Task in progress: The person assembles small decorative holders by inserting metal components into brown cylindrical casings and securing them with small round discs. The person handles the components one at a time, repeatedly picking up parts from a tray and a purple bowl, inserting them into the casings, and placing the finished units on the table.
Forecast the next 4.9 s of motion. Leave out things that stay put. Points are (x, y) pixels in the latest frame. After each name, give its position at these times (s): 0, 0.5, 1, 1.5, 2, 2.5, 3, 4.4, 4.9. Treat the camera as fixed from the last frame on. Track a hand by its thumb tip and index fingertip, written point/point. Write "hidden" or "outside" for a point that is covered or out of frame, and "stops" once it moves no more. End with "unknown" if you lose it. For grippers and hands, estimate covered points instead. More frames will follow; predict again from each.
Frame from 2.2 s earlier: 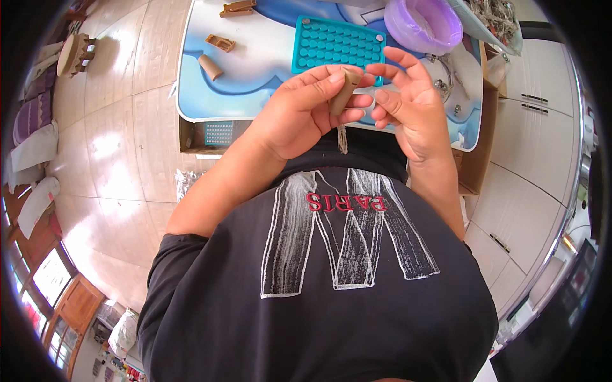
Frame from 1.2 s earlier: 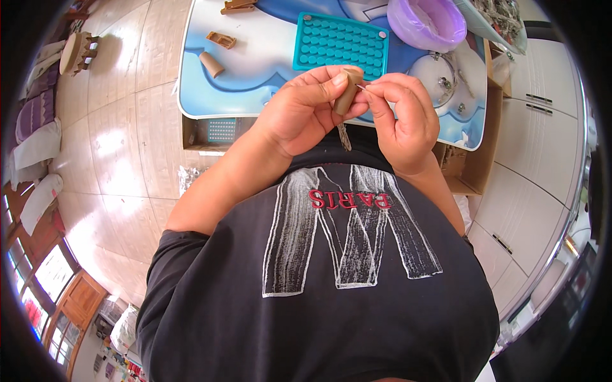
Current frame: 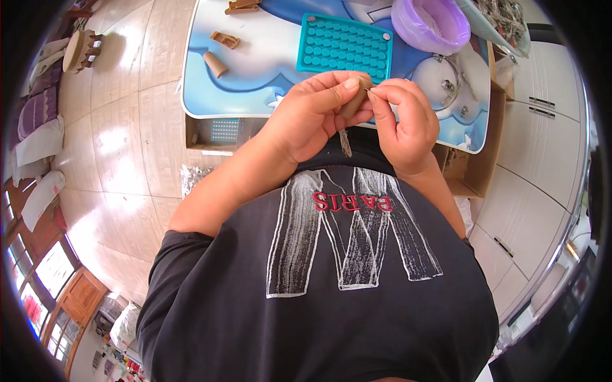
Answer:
brown casing with wire bundle: (355, 99) (356, 117) (531, 157) hidden hidden hidden hidden hidden hidden
open brown casing base: (225, 39) (225, 39) (230, 43) (251, 47) (278, 53) hidden hidden hidden (365, 91)
silver wire bundle with metal contacts: (466, 78) (466, 78) (466, 78) (466, 78) (466, 78) (466, 78) (467, 85) (406, 135) (326, 131)
left hand: (349, 78)/(372, 83) (359, 88)/(370, 90) (225, 51)/(231, 33) (257, 5)/outside (272, 26)/(291, 31) (334, 63)/(345, 70) (347, 72)/(355, 82) (374, 86)/(383, 86) (359, 78)/(364, 94)
right hand: (371, 94)/(380, 90) (373, 100)/(368, 92) (540, 166)/(530, 156) (485, 125)/(488, 125) (503, 102)/(509, 101) (513, 99)/(517, 96) (459, 94)/(469, 87) (421, 97)/(410, 105) (380, 98)/(385, 94)

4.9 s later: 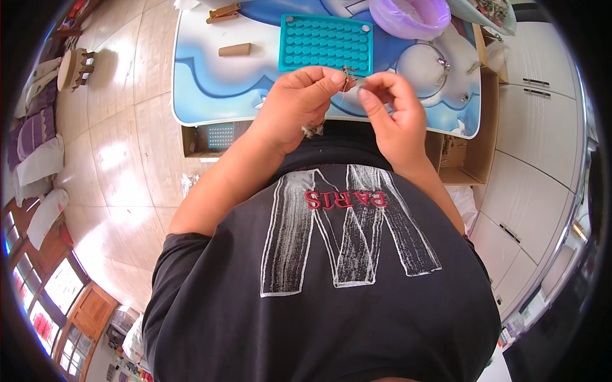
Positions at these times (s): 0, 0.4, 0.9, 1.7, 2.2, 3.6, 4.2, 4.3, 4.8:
open brown casing base: (346, 84) (348, 86) (350, 86) (327, 93) (330, 98) (315, 77) (308, 83) (306, 88) (295, 82)
silver wire bundle with metal contacts: (313, 128) (319, 131) (320, 135) (314, 145) (307, 143) (331, 129) (312, 131) (306, 134) (296, 128)
left hand: (340, 72)/(347, 88) (342, 74)/(348, 84) (342, 72)/(349, 91) (320, 65)/(340, 61) (330, 72)/(349, 69) (308, 59)/(318, 50) (299, 65)/(311, 57) (298, 69)/(309, 62) (284, 64)/(298, 57)
right hand: (363, 89)/(368, 85) (358, 89)/(367, 87) (365, 82)/(368, 80) (343, 79)/(350, 76) (343, 78)/(350, 76) (328, 105)/(337, 92) (315, 108)/(311, 95) (323, 84)/(325, 74) (312, 59)/(317, 53)

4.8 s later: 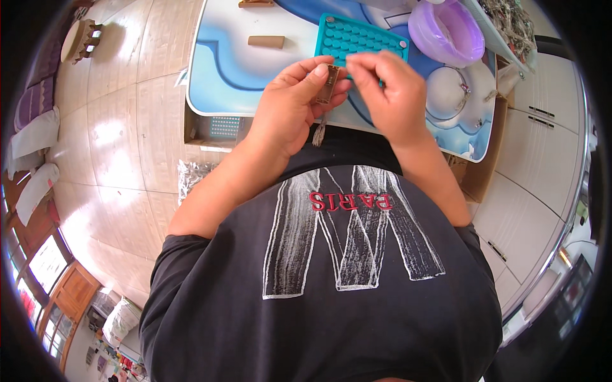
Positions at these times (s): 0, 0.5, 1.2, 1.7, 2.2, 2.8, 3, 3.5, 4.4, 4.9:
open brown casing base: (326, 85) (316, 79) (315, 79) (318, 76) (317, 78) (309, 77) (302, 76) (302, 77) (303, 81) (303, 75)
silver wire bundle with metal contacts: (319, 133) (309, 130) (312, 128) (311, 128) (311, 129) (306, 128) (302, 126) stops
teal plastic battery tray: (361, 44) (361, 44) (361, 44) (361, 44) (361, 44) (362, 49) (363, 49) (389, 10) (183, 107) (183, 107)
silver button battery: (330, 19) (330, 23) (318, 63) (321, 64) hidden hidden hidden hidden hidden hidden
silver button battery: (403, 44) (403, 44) (403, 44) (404, 44) (327, 61) (311, 69) hidden hidden hidden hidden
left hand: (320, 65)/(332, 60) (308, 61)/(321, 54) (308, 61)/(320, 54) (308, 59)/(319, 53) (309, 61)/(322, 54) (300, 60)/(314, 54) (290, 60)/(305, 54) stops
right hand: (350, 66)/(356, 60) (340, 22)/(342, 17) (326, 72)/(333, 68) (407, 44)/(410, 40) (332, 64)/(343, 61) (363, 88)/(373, 78) (370, 83)/(377, 79) (412, 39)/(422, 38) (218, 23)/(220, 19) (358, 66)/(360, 58)

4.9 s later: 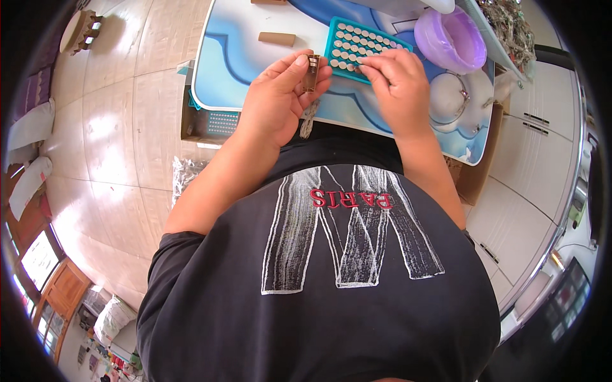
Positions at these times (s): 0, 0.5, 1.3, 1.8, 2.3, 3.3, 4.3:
open brown casing base: (311, 74) (310, 73) (312, 80) (302, 80) (302, 77) (339, 88) (345, 96)
brown casing cover: hidden hidden outside outside (281, 14) (359, 87) (351, 95)
silver wire bundle with metal contacts: (307, 124) (308, 125) (310, 126) (302, 127) (302, 123) (334, 137) (340, 144)
silver button battery: (360, 60) (330, 61) (315, 71) hidden hidden hidden hidden
left hand: (299, 58)/(313, 55) (300, 58)/(315, 55) (307, 62)/(316, 59) (298, 61)/(311, 61) (296, 58)/(312, 58) (335, 65)/(351, 66) (332, 62)/(365, 72)
right hand: (365, 68)/(368, 61) (338, 63)/(345, 58) (321, 67)/(330, 64) (316, 31)/(312, 17) (291, 14)/(291, 2) (353, 107)/(374, 63) (355, 117)/(364, 74)

